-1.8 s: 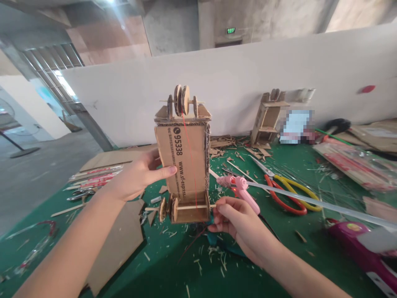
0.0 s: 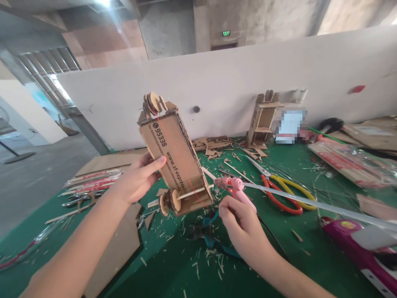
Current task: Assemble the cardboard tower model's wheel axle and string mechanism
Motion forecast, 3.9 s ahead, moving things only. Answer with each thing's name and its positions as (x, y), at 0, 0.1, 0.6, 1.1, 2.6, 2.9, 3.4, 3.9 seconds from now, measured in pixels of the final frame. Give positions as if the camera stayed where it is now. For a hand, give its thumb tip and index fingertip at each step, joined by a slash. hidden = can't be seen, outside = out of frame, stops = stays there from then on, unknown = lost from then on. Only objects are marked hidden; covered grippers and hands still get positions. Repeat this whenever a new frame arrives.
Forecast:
cardboard tower model with printed text and wheels: (174, 157) (170, 155) (175, 162) stops
pink hot glue gun: (234, 187) (234, 187) (234, 187) (233, 186) (217, 161) stops
thin red string: (176, 162) (175, 161) (177, 163) (176, 164) (179, 165) (178, 166) (178, 166) (177, 170)
left hand: (167, 157)/(172, 150) (168, 158)/(168, 148) (174, 166)/(171, 157) (173, 169)/(170, 160) (174, 171)/(171, 157) (158, 161)/(157, 164) (157, 184)/(158, 171) (174, 204)/(169, 179)
right hand: (221, 205)/(227, 223) (217, 207)/(224, 224) (254, 229)/(241, 236) (242, 202)/(245, 205) (224, 177)/(229, 177) (214, 196)/(214, 198) (193, 195)/(193, 186) (192, 197)/(191, 200)

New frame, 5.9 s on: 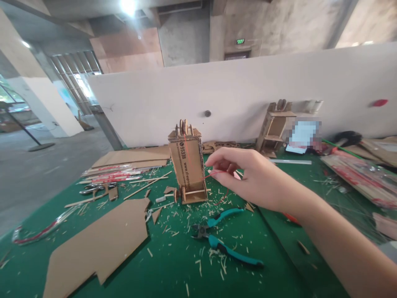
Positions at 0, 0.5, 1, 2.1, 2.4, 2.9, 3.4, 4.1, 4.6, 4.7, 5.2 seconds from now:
pink hot glue gun: (226, 165) (226, 165) (226, 165) (226, 165) (226, 165) (226, 165) (226, 165) (222, 163) (226, 162) (228, 160) (237, 175)
thin red string: (197, 163) (199, 170) (205, 166) (190, 193) (192, 190) (193, 187) (196, 192) (199, 194) (189, 200) (181, 193) (185, 167)
right hand: (216, 174)/(208, 172) (215, 178)/(213, 186) (212, 162)/(214, 180) (202, 204)/(198, 197) (209, 206)/(203, 206) (209, 221)/(192, 209) (238, 179)/(246, 180) (224, 169)/(227, 169) (227, 167)/(229, 170) (229, 165)/(230, 168) (231, 182)/(234, 188)

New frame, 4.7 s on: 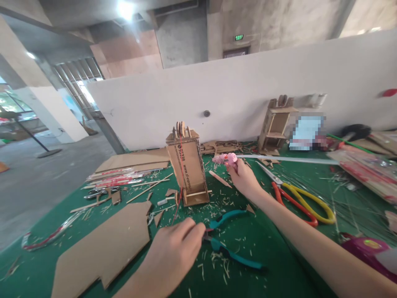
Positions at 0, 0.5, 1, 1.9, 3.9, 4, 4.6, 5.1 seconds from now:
pink hot glue gun: (228, 160) (237, 177) (226, 196) (220, 200) stops
thin red string: (181, 196) (186, 169) stops
left hand: (198, 233)/(204, 232) (186, 195)/(188, 197) (186, 197)/(188, 198) (187, 199)/(187, 204) stops
right hand: (230, 165)/(232, 168) (232, 183)/(236, 189) (225, 205)/(231, 214) (221, 208)/(216, 200) (220, 209)/(216, 198) (221, 207)/(218, 199) stops

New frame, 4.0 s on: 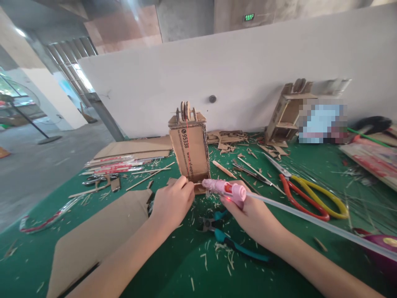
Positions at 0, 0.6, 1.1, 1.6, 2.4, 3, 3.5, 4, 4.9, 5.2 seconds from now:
pink hot glue gun: (228, 190) (225, 191) (225, 191) (224, 192) (256, 175) (239, 156) (237, 158) stops
right hand: (225, 198)/(222, 190) (224, 199)/(220, 193) (224, 199)/(221, 193) (223, 199)/(220, 193) (244, 179)/(245, 178) (236, 163)/(237, 162) (238, 168)/(248, 165) (209, 180)/(211, 182) (210, 180)/(212, 184) (232, 193)/(235, 203)

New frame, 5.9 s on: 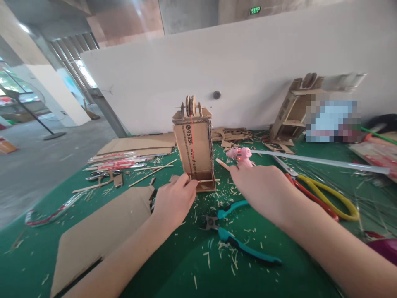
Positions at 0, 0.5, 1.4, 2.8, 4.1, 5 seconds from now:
left hand: (192, 186)/(194, 186) (191, 185)/(194, 185) (192, 186)/(192, 188) (192, 186)/(193, 186) (177, 181)/(181, 174) (192, 182)/(205, 170)
right hand: (241, 184)/(238, 181) (232, 174)/(232, 176) (212, 185)/(201, 175) (203, 182)/(207, 185) (203, 183)/(205, 187) (203, 183)/(202, 187)

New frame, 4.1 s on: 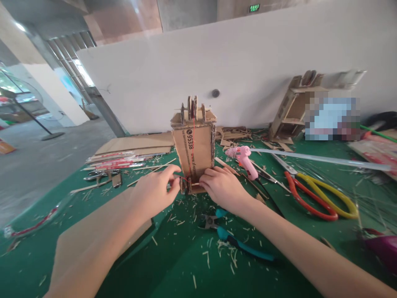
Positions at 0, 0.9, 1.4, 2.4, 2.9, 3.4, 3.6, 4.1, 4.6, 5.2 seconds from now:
left hand: (176, 180)/(180, 173) (191, 181)/(204, 169) (197, 178)/(207, 164) (187, 186)/(186, 184) (193, 188)/(197, 184) (194, 188)/(196, 190) (197, 193)/(199, 192) (182, 185)/(181, 178) (170, 181)/(172, 181) (173, 181)/(178, 181)
right hand: (202, 182)/(204, 186) (203, 183)/(201, 186) (204, 183)/(202, 185) (203, 182)/(201, 184) (205, 181)/(201, 181) (205, 182)/(203, 183) (205, 182)/(203, 184) (213, 182)/(210, 179) (222, 183)/(225, 183) (214, 185)/(220, 181)

